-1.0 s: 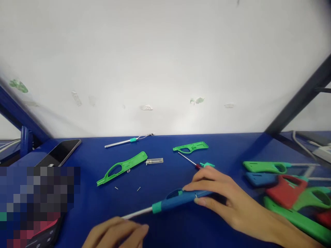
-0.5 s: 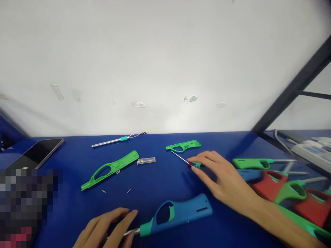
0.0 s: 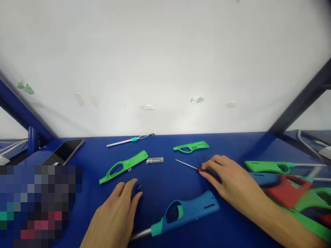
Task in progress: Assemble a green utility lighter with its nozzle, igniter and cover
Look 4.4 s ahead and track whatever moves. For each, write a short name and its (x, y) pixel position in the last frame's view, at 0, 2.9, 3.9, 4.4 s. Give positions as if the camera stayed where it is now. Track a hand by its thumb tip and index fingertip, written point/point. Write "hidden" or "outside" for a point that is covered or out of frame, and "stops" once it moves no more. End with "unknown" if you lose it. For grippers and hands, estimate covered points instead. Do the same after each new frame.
blue utility lighter: (179, 216) (161, 222) (203, 201) (199, 201)
red and purple screwdriver: (199, 169) (262, 177) (251, 176) (251, 174)
left hand: (134, 192)/(137, 182) (211, 196)/(222, 186) (212, 192)/(212, 193) (210, 190)/(206, 190)
right hand: (203, 170)/(202, 172) (248, 172)/(252, 175) (227, 176)/(224, 174) (228, 175)/(225, 174)

